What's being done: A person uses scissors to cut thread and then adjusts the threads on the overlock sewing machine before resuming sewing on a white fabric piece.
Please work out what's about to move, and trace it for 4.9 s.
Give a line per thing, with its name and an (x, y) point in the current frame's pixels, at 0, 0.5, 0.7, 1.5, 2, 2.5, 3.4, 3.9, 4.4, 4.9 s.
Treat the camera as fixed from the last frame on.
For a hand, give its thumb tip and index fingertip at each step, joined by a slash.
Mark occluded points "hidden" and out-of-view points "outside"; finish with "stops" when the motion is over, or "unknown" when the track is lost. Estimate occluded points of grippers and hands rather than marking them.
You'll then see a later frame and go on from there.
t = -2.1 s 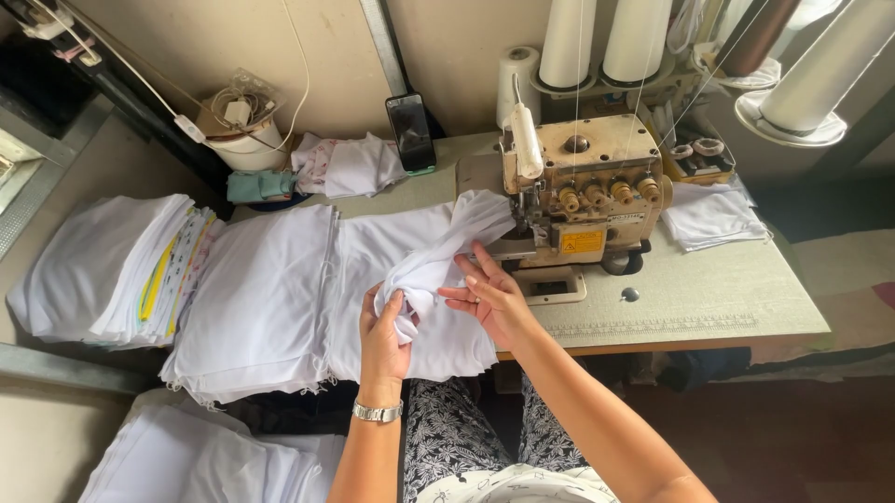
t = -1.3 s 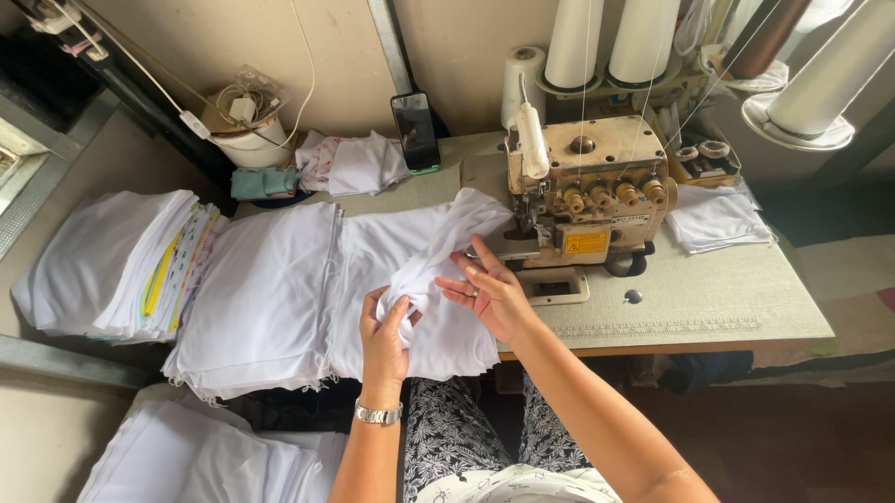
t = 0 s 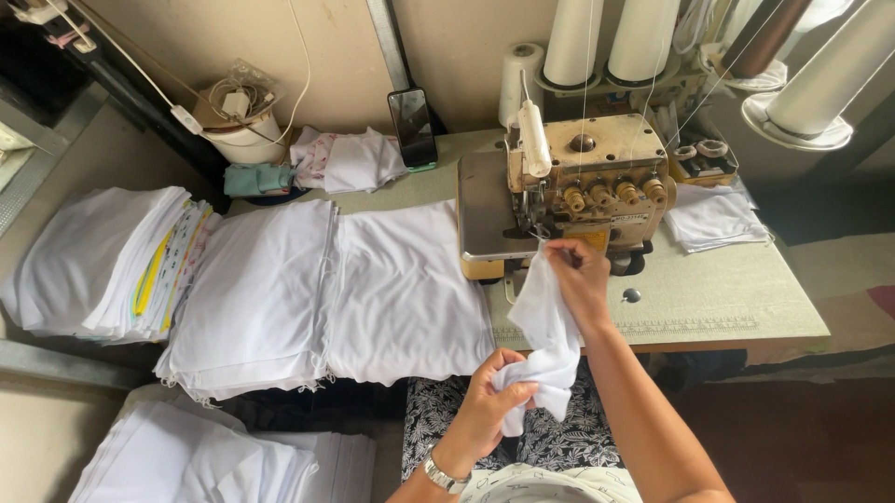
white fabric piece: (545, 333) (550, 316) (550, 318) (575, 363) (537, 360) (494, 347) (537, 349) stops
left hand: (536, 385)/(526, 373) (543, 357)/(532, 351) (546, 354)/(535, 348) (555, 368)/(531, 319) (512, 321)/(507, 332) (470, 290)/(474, 299) (532, 329)/(536, 319) stops
right hand: (547, 253)/(546, 246) (553, 237)/(551, 231) (561, 236)/(558, 227) (550, 313)/(538, 300) (532, 305)/(523, 296) (573, 291)/(564, 289) (640, 140)/(642, 144) (614, 150)/(620, 156) (607, 150)/(617, 158) (619, 145)/(631, 155)

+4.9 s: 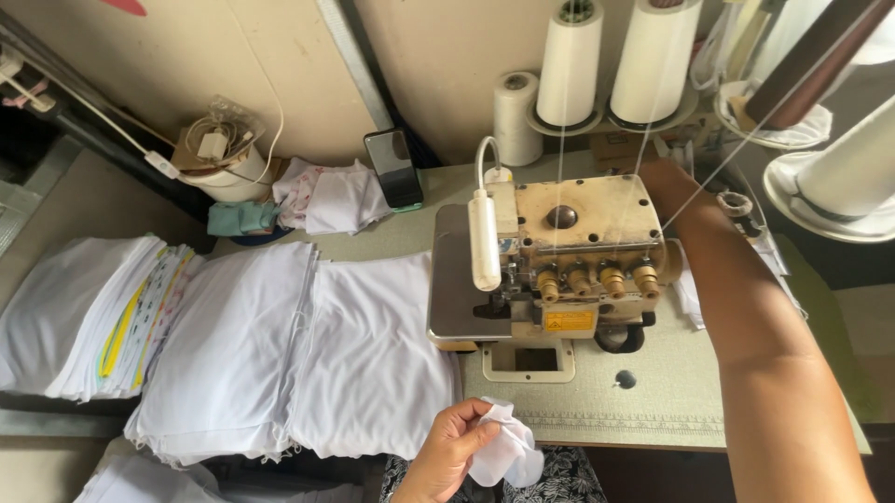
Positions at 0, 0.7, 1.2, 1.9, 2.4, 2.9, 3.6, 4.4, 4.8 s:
white fabric piece: (505, 447) (518, 452) (520, 458) (523, 456) (517, 465) (496, 502) outside stops
small metal thread scissors: hidden hidden hidden hidden hidden (695, 338) (660, 303) (652, 267) (650, 266)
left hand: (499, 425)/(503, 418) (512, 430)/(516, 421) (516, 437)/(520, 425) (517, 437)/(521, 432) (513, 439)/(517, 438) (494, 474)/(495, 474) outside outside outside
right hand: (625, 192)/(639, 203) (672, 183)/(665, 175) (719, 199)/(723, 170) (725, 159)/(753, 142) (783, 194)/(810, 200) (696, 349)/(701, 322) (659, 315)/(676, 292) (628, 273)/(624, 262) (619, 269)/(620, 263)

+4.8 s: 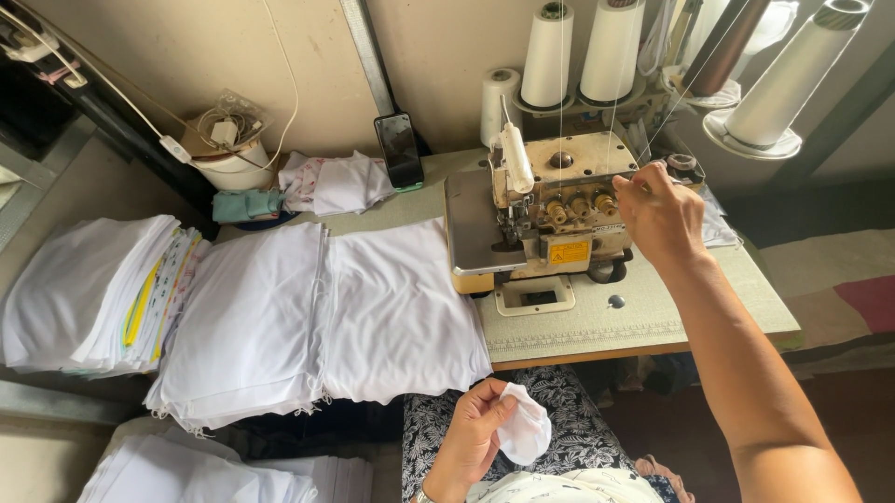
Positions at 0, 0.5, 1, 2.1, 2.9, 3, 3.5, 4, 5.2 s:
white fabric piece: (524, 425) (527, 422) (528, 410) (515, 393) (470, 375) (466, 388) (449, 337) (466, 324) (432, 399)
small metal thread scissors: (639, 186) (693, 205) (654, 164) hidden hidden hidden hidden hidden hidden
left hand: (516, 399)/(518, 398) (519, 394)/(521, 396) (523, 382)/(524, 384) (521, 362)/(531, 365) (453, 308)/(445, 320) (433, 332)/(429, 341) (358, 308)/(359, 321) (366, 310)/(367, 313) (283, 487)/(263, 488)
right hand: (616, 192)/(617, 186) (686, 224)/(703, 188) (669, 158)/(660, 156) (659, 258)/(656, 263) (505, 434)/(508, 416) (516, 391)/(522, 389) (553, 279)/(545, 284) (564, 263)/(570, 254) (571, 339)/(561, 343)

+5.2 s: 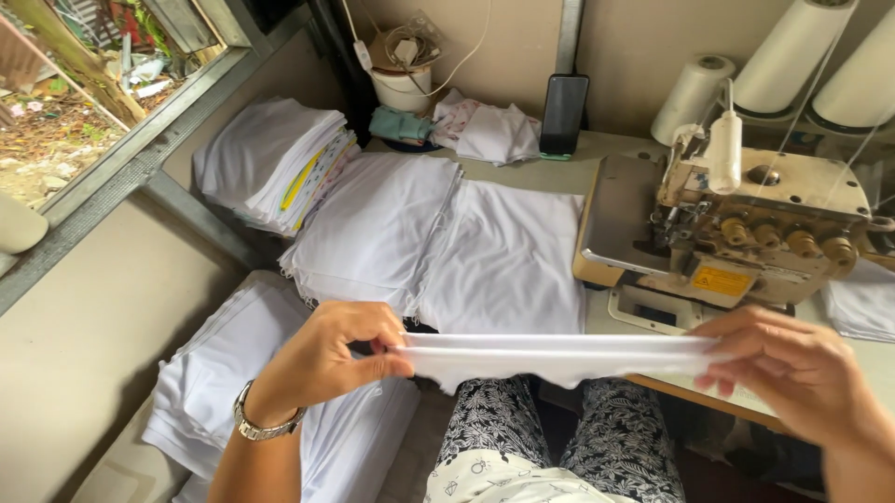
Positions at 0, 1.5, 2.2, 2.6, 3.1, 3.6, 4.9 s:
white fabric piece: (552, 358) (280, 338) stops
white fabric piece: (371, 231) (369, 225) (388, 230) (437, 246) (518, 300) (711, 319) (544, 278)
left hand: (413, 369)/(395, 362) (388, 271)/(391, 273) (391, 279)/(394, 287) (492, 301)/(482, 307) (448, 264)/(435, 258) (564, 301)/(556, 302) (630, 263)/(638, 257)
right hand: (722, 364)/(708, 363) (425, 270)/(413, 256) (450, 272)/(433, 270) (473, 298)/(470, 275) (601, 327)/(561, 326) (875, 287)/(849, 280) (661, 293)/(677, 254)

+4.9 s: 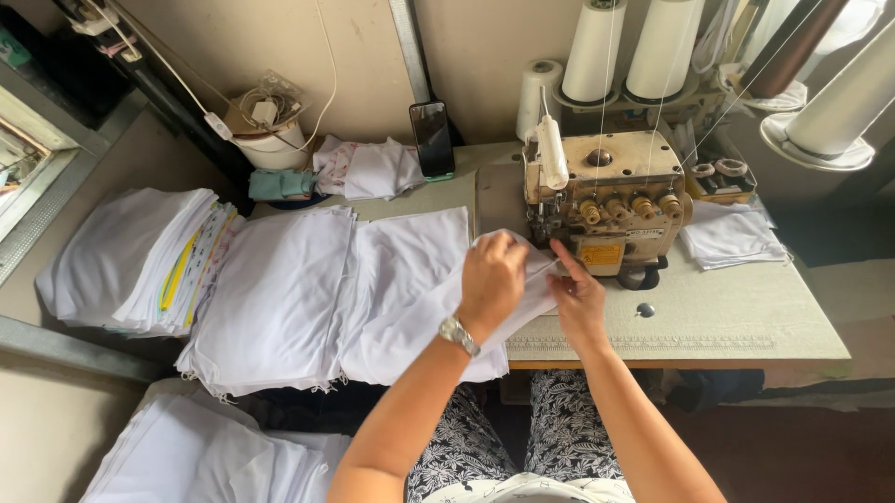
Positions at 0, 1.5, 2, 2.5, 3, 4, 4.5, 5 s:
white fabric piece: (447, 300) (494, 274) (493, 260) (481, 266) (470, 261) (449, 273) stops
left hand: (520, 263)/(525, 256) (542, 259)/(526, 205) (482, 242)/(478, 229) (423, 262)/(427, 255) (342, 285)/(345, 286) (352, 231)/(355, 255) (358, 238)/(359, 255) (351, 250)/(352, 254)
right hand: (552, 283)/(553, 245) (535, 280)/(564, 253) (527, 282)/(532, 274) (532, 280)/(544, 286) (534, 279)/(539, 290) (528, 306)/(531, 306) stops

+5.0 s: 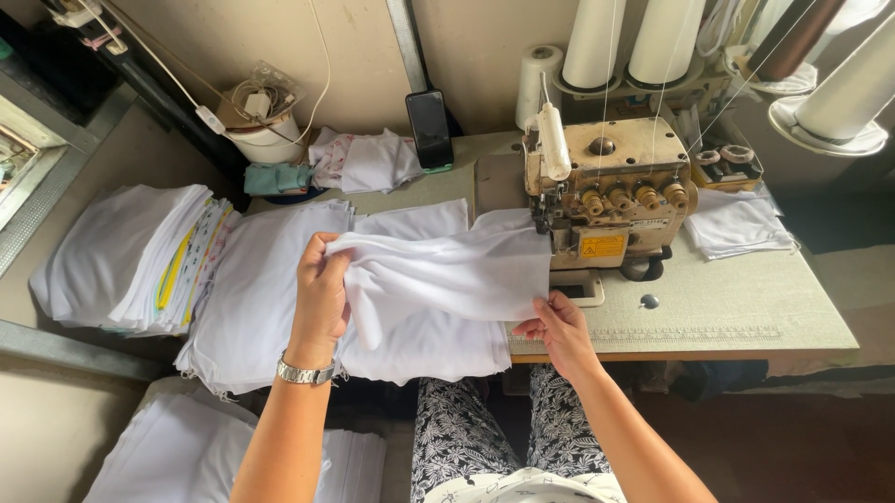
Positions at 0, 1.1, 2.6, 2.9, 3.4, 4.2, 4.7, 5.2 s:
white fabric piece: (447, 272) (453, 272) (465, 270) (465, 269) (467, 267) (471, 264) stops
left hand: (349, 248)/(351, 252) (366, 250)/(374, 238) (380, 234)/(394, 243) (383, 235)/(395, 252) (385, 236)/(388, 261) (397, 238)/(399, 263) (400, 238)/(410, 256) (412, 246)/(422, 260)
right hand: (537, 300)/(534, 305) (529, 304)/(527, 307) (526, 308)/(526, 307) (529, 304)/(529, 305) (533, 294)/(533, 297) (535, 284)/(532, 288) (536, 281)/(533, 283) (537, 280)/(535, 281)

